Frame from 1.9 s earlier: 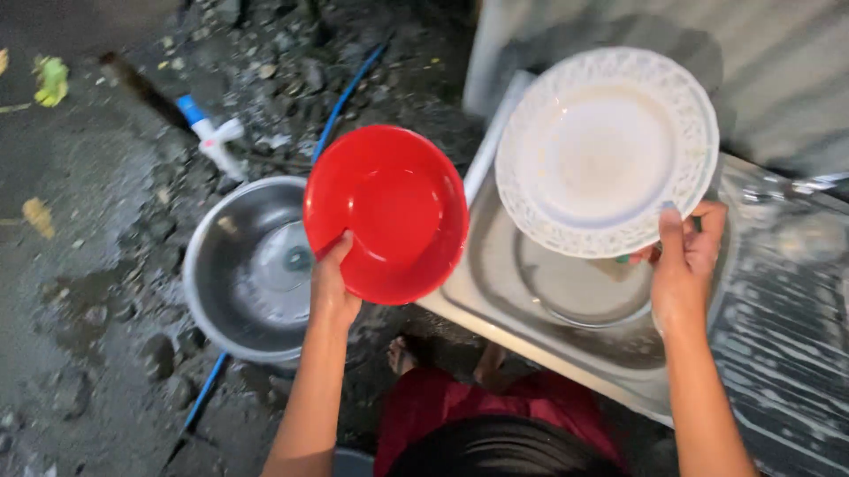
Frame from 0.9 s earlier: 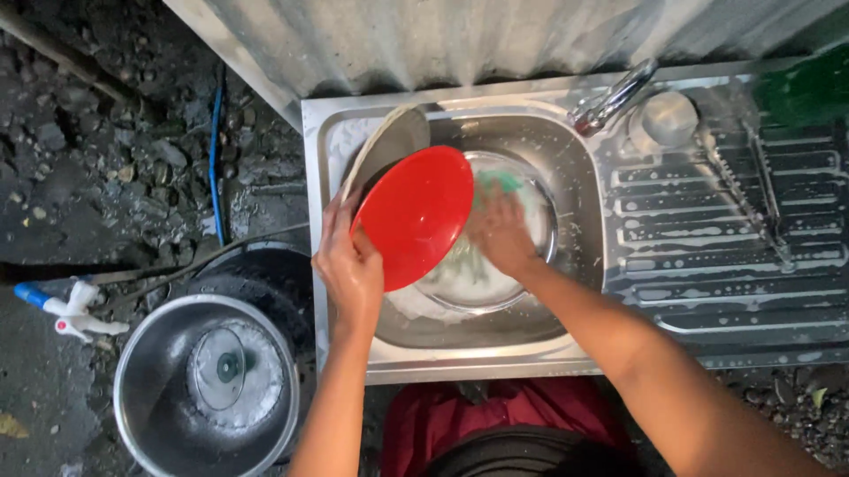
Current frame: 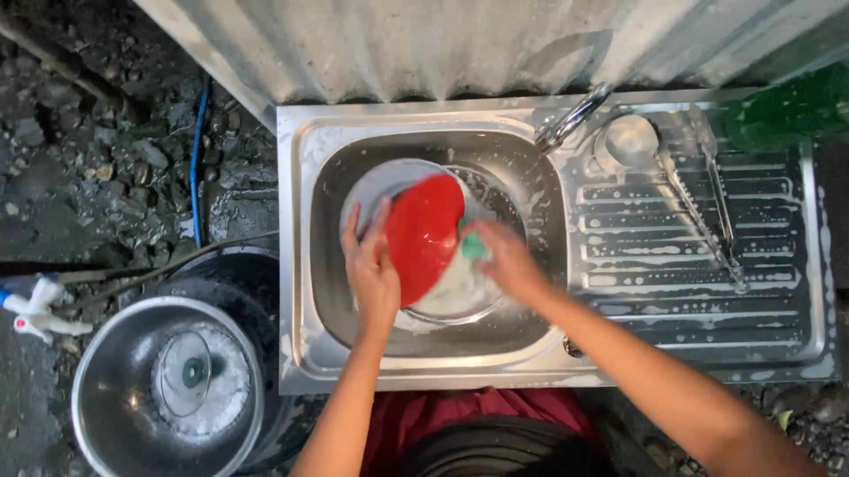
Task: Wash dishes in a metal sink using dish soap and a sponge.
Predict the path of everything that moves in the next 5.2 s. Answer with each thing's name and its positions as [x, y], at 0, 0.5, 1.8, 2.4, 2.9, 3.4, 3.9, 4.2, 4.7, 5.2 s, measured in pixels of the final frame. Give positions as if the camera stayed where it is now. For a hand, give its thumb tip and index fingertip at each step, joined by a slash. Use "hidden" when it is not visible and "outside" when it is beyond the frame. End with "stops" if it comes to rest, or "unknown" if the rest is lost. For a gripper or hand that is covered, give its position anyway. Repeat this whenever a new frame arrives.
red plastic bowl: [423, 238] [447, 215] [414, 195] [407, 209] [423, 221] [417, 211] [417, 216] [425, 214] [425, 253] [408, 246]
green sponge: [472, 245] [396, 274] [375, 246] [369, 269] [375, 287] [386, 273] [383, 265] [382, 245] [418, 261] [379, 289]
left hand: [380, 249]/[391, 206] [380, 215]/[395, 204] [358, 214]/[377, 217] [343, 224]/[378, 229] [361, 232]/[374, 245] [369, 231]/[375, 224] [358, 224]/[384, 228] [352, 225]/[369, 208] [357, 247]/[385, 250] [353, 245]/[382, 239]
right hand: [481, 265]/[461, 236] [397, 306]/[391, 238] [395, 273]/[383, 242] [391, 292]/[373, 262] [391, 305]/[369, 272] [402, 291]/[389, 265] [407, 295]/[388, 267] [396, 281]/[395, 259] [414, 278]/[406, 242] [385, 290]/[372, 252]

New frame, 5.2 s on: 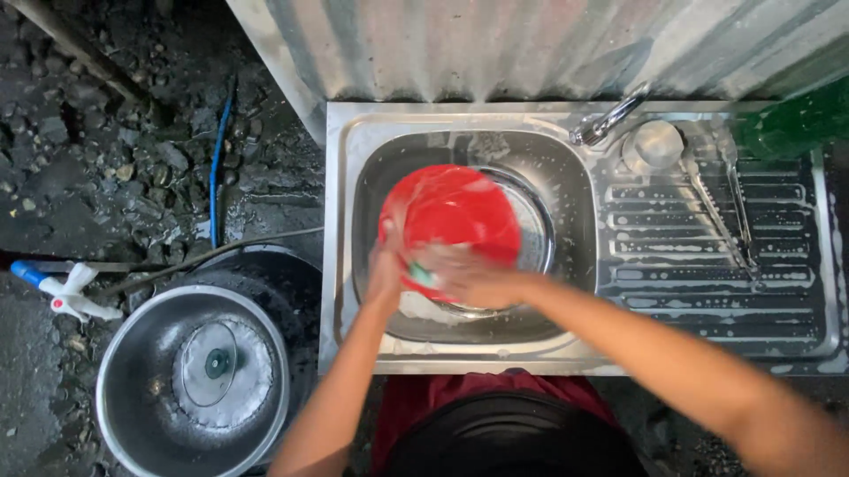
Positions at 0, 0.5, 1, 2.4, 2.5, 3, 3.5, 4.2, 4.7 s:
green sponge: [423, 272] [433, 229] [475, 234] [456, 193] [506, 163] [521, 175] [458, 216] [484, 181] [419, 262]
black bowl: hidden hidden [392, 225] [465, 247] [472, 234] [487, 223] [467, 257] [470, 243] [423, 226]
left hand: [399, 227]/[422, 225] [360, 203]/[411, 215] [368, 247]/[373, 224] [447, 238]/[450, 224] [432, 243]/[439, 229] [458, 259]/[455, 232] [447, 252]/[445, 256] [428, 255]/[413, 247] [380, 231]/[384, 219]
right hand: [433, 271]/[418, 235] [439, 247]/[436, 225] [486, 235]/[466, 206] [452, 161]/[432, 162] [491, 125]/[488, 120] [489, 145]/[466, 139] [424, 196]/[434, 192] [492, 167]/[486, 130] [456, 185]/[470, 122]

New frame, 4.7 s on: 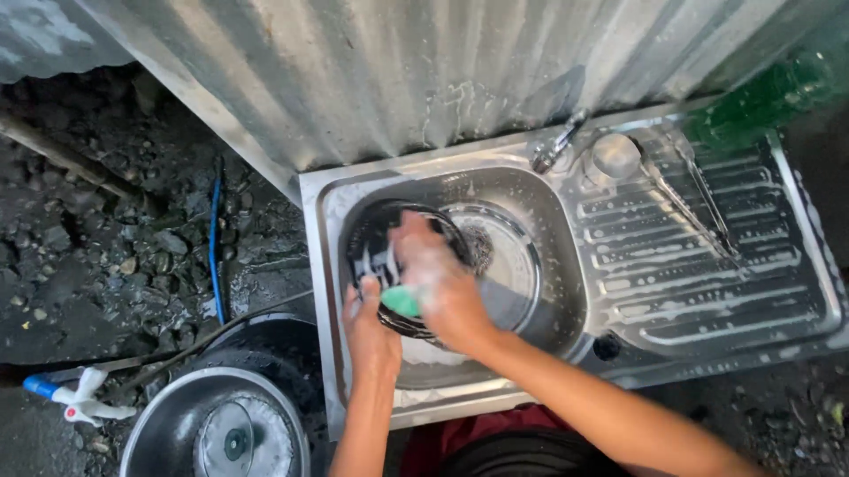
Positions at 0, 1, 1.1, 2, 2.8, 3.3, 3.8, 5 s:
white patterned plate: hidden hidden hidden hidden [472, 259] [429, 280] [409, 278] [430, 292]
green sponge: [402, 301] [519, 294] [525, 276] [477, 269] [534, 255] [495, 261] [444, 268] hidden
black bowl: [405, 268] [563, 274] hidden hidden hidden hidden hidden hidden
steel wool scrubber: [474, 248] [474, 248] [474, 248] [457, 266] [584, 191] stops
left hand: [366, 278]/[369, 266] [556, 244]/[560, 222] [465, 229]/[455, 207] [432, 301]/[393, 263] [462, 248]/[454, 210] [403, 265]/[388, 243] [400, 314]/[380, 250] [419, 324]/[404, 303]
right hand: [426, 226]/[426, 171] [531, 268]/[504, 273] [538, 256]/[511, 260] [463, 290]/[460, 249] [530, 258]/[545, 233] [503, 273]/[490, 241] [457, 294]/[446, 272] [379, 256]/[372, 251]

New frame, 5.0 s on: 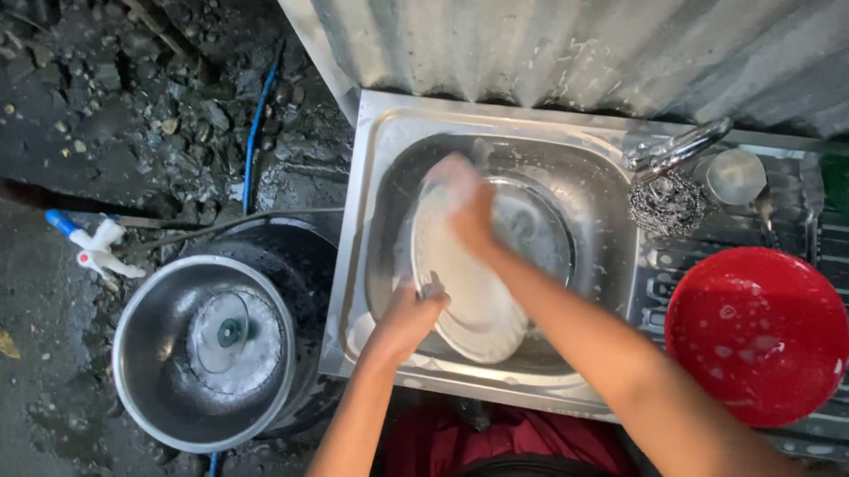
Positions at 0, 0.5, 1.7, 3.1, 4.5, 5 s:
white patterned plate: [467, 265] [454, 293] [454, 242] hidden hidden hidden
green sponge: hidden [408, 213] [432, 256] [521, 243] hidden hidden
pale yellow bowl: hidden hidden hidden [436, 232] [461, 275] [467, 281]
left hand: [446, 298]/[434, 267] [429, 313]/[428, 290] [395, 226]/[411, 227] [366, 243]/[378, 237] [449, 273]/[452, 267] [439, 297]/[458, 284]
right hand: [424, 212]/[417, 204] [422, 210]/[412, 211] [438, 276]/[431, 240] [528, 207]/[536, 222] [449, 210]/[435, 195] [549, 159]/[541, 151]

